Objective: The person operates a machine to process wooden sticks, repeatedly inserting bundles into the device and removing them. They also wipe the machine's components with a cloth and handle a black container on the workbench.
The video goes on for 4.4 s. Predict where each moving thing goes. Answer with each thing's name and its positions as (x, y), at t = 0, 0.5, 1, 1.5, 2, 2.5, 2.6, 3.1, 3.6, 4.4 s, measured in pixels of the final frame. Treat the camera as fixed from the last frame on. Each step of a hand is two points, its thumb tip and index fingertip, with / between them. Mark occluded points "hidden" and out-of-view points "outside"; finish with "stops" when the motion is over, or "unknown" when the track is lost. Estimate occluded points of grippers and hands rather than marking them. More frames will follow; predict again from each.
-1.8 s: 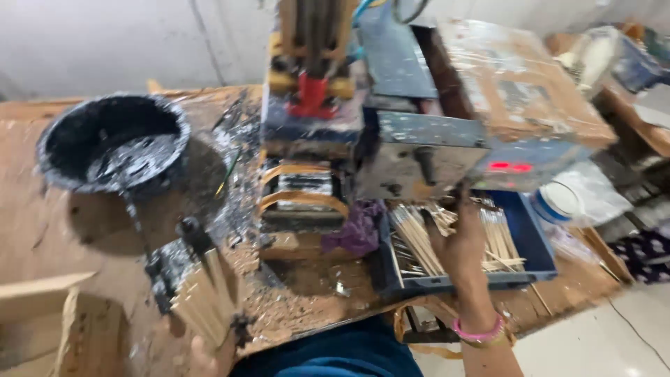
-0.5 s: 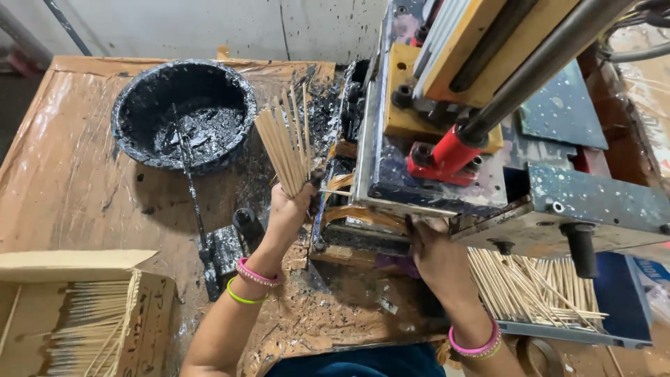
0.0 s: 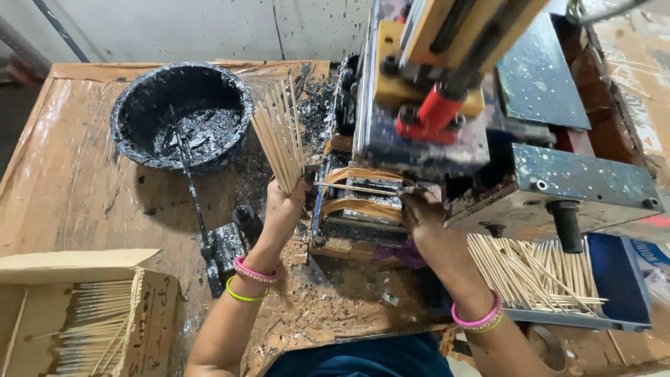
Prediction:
bundle of wooden brush sticks: (282, 145) (246, 228) (264, 161) (286, 149) (226, 235) (274, 184) (274, 155) (282, 148) (249, 201) (292, 149)
wooden brush stick: hidden hidden (347, 202) (343, 185) hidden hidden hidden hidden hidden hidden
wooden brush stick: hidden hidden hidden hidden hidden (355, 226) (350, 197) (337, 186) (437, 234) hidden
left hand: (302, 183)/(306, 188) (277, 250)/(281, 249) (290, 193)/(296, 194) (307, 177)/(311, 181) (257, 253)/(262, 243) (294, 212)/(301, 207) (293, 186)/(300, 186) (304, 179)/(307, 173) (268, 228)/(274, 222) (304, 179)/(309, 179)
right hand: (413, 215)/(405, 198) (492, 299)/(496, 284) (403, 228)/(382, 207) (405, 210)/(406, 202) (494, 297)/(500, 280) (411, 245)/(398, 228) (406, 224)/(387, 203) (407, 221)/(404, 204) (474, 273)/(481, 263) (410, 224)/(394, 198)

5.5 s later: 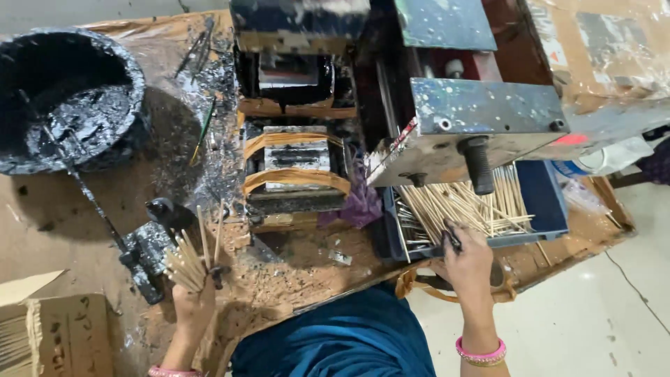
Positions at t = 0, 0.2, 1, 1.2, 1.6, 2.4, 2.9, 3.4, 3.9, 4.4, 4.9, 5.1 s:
bundle of wooden brush sticks: (188, 267) (287, 272) (204, 113) (205, 110) (166, 187) (195, 129) (213, 118) (185, 174) (311, 243) (205, 114) (208, 117) (205, 142)
wooden brush stick: hidden hidden (293, 152) (270, 150) (355, 194) hidden hidden hidden hidden hidden hidden hidden
wooden brush stick: hidden hidden hidden hidden hidden (289, 168) (271, 155) (360, 190) hidden hidden hidden hidden
wooden brush stick: hidden hidden hidden hidden hidden hidden hidden hidden (349, 245) (286, 153) (294, 148) (299, 160)
left hand: (214, 273)/(217, 262) (274, 273)/(278, 259) (238, 142)/(246, 146) (236, 141)/(243, 148) (192, 222)/(197, 199) (226, 167)/(232, 172) (246, 149)/(247, 154) (213, 204)/(219, 197) (293, 259)/(296, 254) (238, 146)/(244, 149) (237, 144)/(241, 151) (234, 168)/(241, 171)
right hand: (441, 237)/(445, 222) (380, 250)/(378, 234) (352, 178)/(341, 158) (346, 168)/(346, 155) (404, 221)/(401, 209) (348, 191)/(325, 172) (353, 177)/(345, 159) (414, 222)/(414, 206) (381, 243)/(376, 230) (350, 179)/(333, 153) (343, 167)/(337, 152) (345, 178)/(340, 161)

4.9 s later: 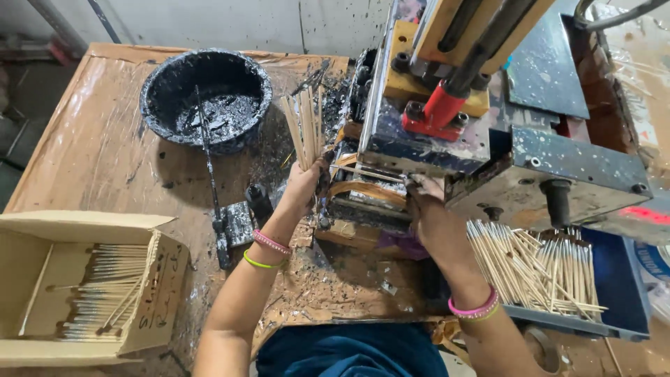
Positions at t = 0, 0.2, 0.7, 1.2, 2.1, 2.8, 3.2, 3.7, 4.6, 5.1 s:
bundle of wooden brush sticks: (306, 134) (298, 153) (336, 254) (298, 151) (297, 227) (310, 200) (298, 131) (299, 143) (306, 194) (304, 137)
wooden brush stick: hidden hidden hidden (362, 194) (374, 216) hidden hidden hidden hidden hidden
wooden brush stick: hidden hidden hidden hidden hidden (374, 241) (367, 175) (372, 181) hidden hidden
wooden brush stick: hidden hidden hidden hidden hidden hidden hidden hidden (371, 236) (370, 177)
left hand: (321, 161)/(323, 168) (313, 180)/(318, 183) (308, 269)/(312, 271) (310, 185)/(312, 192) (295, 234)/(300, 219) (314, 224)/(319, 228) (318, 161)/(321, 165) (313, 169)/(317, 176) (308, 220)/(313, 226) (322, 162)/(326, 165)
right hand: (411, 200)/(408, 186) (412, 210)/(411, 193) (460, 308)/(473, 284) (416, 228)/(397, 206) (428, 243)/(425, 226) (428, 259)/(422, 244) (414, 210)/(407, 189) (411, 207)/(406, 191) (427, 257)/(419, 240) (424, 212)/(415, 196)

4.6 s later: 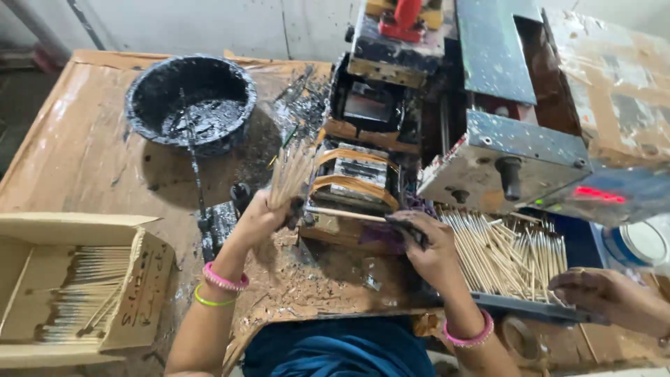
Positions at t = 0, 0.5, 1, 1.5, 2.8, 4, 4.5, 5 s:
bundle of wooden brush sticks: (287, 180) (284, 128) (286, 181) (316, 274) (251, 163) (283, 126) (276, 150) (340, 211)
wooden brush stick: (349, 215) (347, 160) hidden hidden hidden hidden hidden hidden
wooden brush stick: hidden hidden hidden hidden hidden (350, 160) (386, 197) hidden
left hand: (290, 205)/(295, 211) (303, 152)/(307, 154) (297, 194)/(301, 196) (309, 268)/(312, 262) (268, 184)/(280, 183) (304, 152)/(303, 161) (292, 168)/(306, 158) (326, 235)/(327, 243)
right hand: (403, 232)/(394, 215) (399, 191)/(391, 177) (402, 206)/(401, 193) (409, 272)/(410, 254) (415, 220)/(413, 204) (395, 187)/(386, 170) (433, 229)/(433, 214) (442, 268)/(441, 255)

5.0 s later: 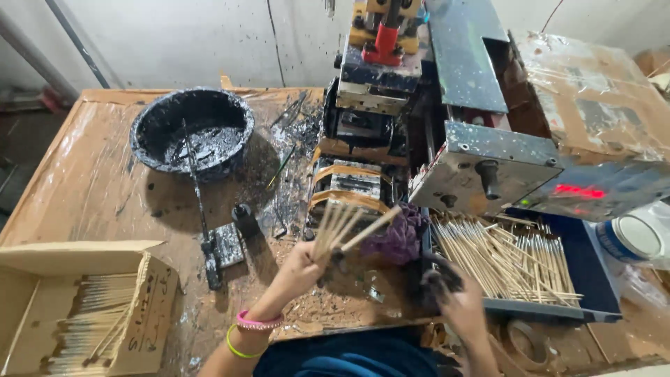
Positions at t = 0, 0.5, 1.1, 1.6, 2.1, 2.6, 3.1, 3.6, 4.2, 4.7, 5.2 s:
bundle of wooden brush sticks: (332, 232) (281, 156) (286, 163) (301, 282) (265, 157) (282, 152) (239, 195) (337, 265) (284, 153) (279, 158) (266, 240)
wooden brush stick: (368, 230) (337, 186) (343, 181) hidden hidden hidden hidden hidden hidden hidden hidden
wooden brush stick: hidden hidden hidden (325, 262) (326, 189) (341, 180) (366, 218) hidden hidden hidden hidden
wooden brush stick: hidden hidden hidden hidden hidden hidden hidden (375, 266) (342, 183) (342, 182) hidden
left hand: (320, 257)/(321, 264) (294, 181)/(295, 192) (296, 191)/(299, 196) (298, 279)/(305, 273) (284, 186)/(289, 196) (299, 172)/(300, 182) (253, 215)/(267, 208) (314, 275)/(320, 275) (301, 172)/(301, 182) (295, 178)/(297, 190) (280, 261)/(293, 260)
right hand: (435, 281)/(434, 269) (381, 209)/(365, 191) (382, 197)/(378, 188) (430, 283)/(436, 262) (381, 213)/(364, 196) (383, 201)/(374, 187) (412, 245)/(409, 230) (391, 268)/(387, 258) (388, 206)/(376, 188) (380, 198)/(378, 188) (441, 277)/(444, 261)

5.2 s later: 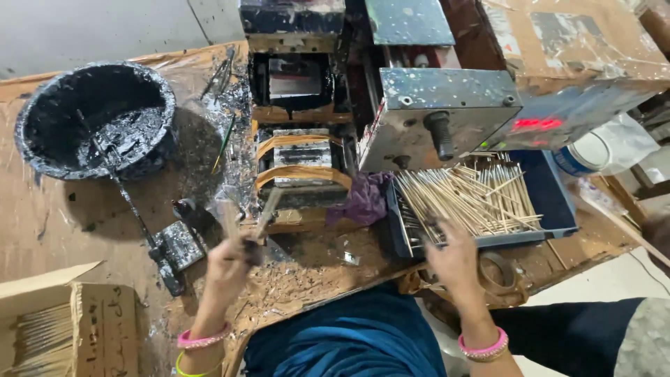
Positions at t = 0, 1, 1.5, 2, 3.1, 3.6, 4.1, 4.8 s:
bundle of wooden brush sticks: (230, 225) (240, 113) (183, 190) (273, 196) (247, 220) (302, 208) (243, 111) (238, 122)
wooden brush stick: (267, 213) (298, 148) (377, 180) hidden hidden hidden hidden hidden
wooden brush stick: hidden hidden (208, 178) (321, 217) (381, 179) hidden hidden hidden
wooden brush stick: hidden hidden hidden hidden hidden (332, 216) (313, 150) (305, 147)
left hand: (251, 245)/(264, 242) (261, 137)/(261, 152) (214, 210)/(219, 196) (270, 220)/(280, 223) (252, 226)/(257, 213) (290, 231)/(295, 233) (263, 140)/(265, 152) (250, 149)/(259, 156)
right hand: (423, 236)/(425, 219) (356, 166)/(349, 155) (417, 216)/(416, 202) (370, 215)/(360, 205) (416, 207)/(416, 192) (365, 212)/(357, 201) (365, 173)/(355, 153) (363, 164)/(360, 156)

